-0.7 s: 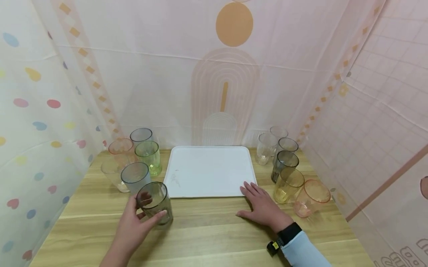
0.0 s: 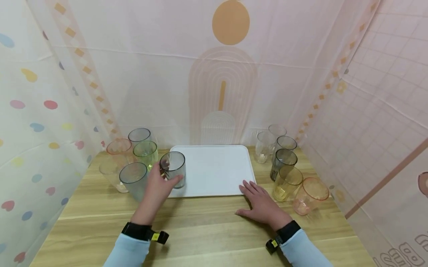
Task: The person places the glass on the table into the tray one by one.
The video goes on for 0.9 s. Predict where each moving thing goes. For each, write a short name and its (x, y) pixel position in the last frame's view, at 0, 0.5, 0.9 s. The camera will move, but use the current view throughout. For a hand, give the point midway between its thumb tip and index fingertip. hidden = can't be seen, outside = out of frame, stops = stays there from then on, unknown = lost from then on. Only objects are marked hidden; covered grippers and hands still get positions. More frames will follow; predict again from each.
dark gray glass: (174, 169) (177, 151) (175, 143)
left hand: (165, 167) (167, 149) (165, 140)

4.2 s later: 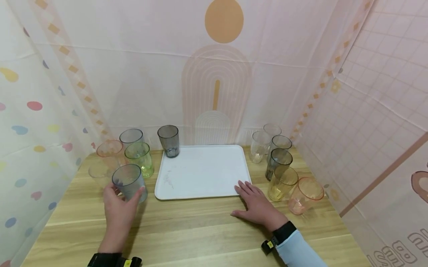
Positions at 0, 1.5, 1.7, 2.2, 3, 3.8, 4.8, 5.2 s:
blue glass: (130, 183) (168, 157) stops
left hand: (122, 182) (157, 157) (156, 155) (154, 155) (154, 155) (109, 179) (101, 176) (102, 176)

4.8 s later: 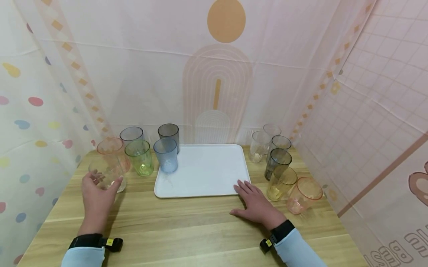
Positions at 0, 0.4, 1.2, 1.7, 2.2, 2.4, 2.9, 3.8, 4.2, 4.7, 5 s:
clear glass: (107, 176) (108, 177) (150, 172) (159, 172) (160, 173) stops
left hand: (101, 173) (102, 174) (142, 173) (152, 171) (154, 173) (154, 173) (154, 174) (156, 184) stops

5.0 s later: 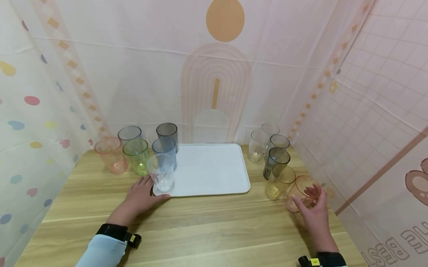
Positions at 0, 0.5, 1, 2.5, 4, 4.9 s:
pink glass: (302, 193) (296, 201) (246, 194) (189, 138) (188, 139) (185, 137)
right hand: (293, 188) (285, 197) (235, 189) (181, 134) (183, 135) (263, 180)

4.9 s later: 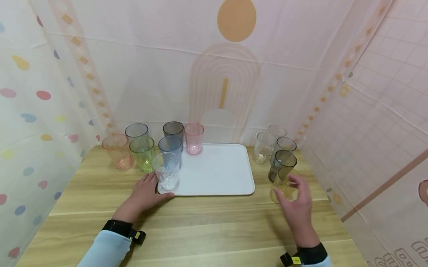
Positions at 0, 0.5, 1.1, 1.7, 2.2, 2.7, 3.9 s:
yellow glass: (285, 186) (285, 186) (285, 186) (258, 174) (215, 160) (196, 150) (194, 153)
right hand: (269, 182) (280, 180) (277, 181) (248, 171) (207, 156) (188, 145) (186, 149)

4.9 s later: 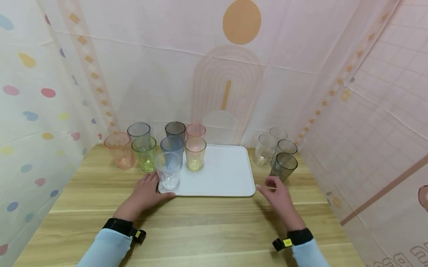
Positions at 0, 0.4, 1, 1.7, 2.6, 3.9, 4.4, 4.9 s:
dark gray glass: (284, 167) (284, 167) (283, 169) (269, 170) (206, 171) (193, 172) stops
right hand: (251, 180) (277, 176) (274, 165) (259, 166) (197, 167) (184, 169) (194, 170) (266, 159)

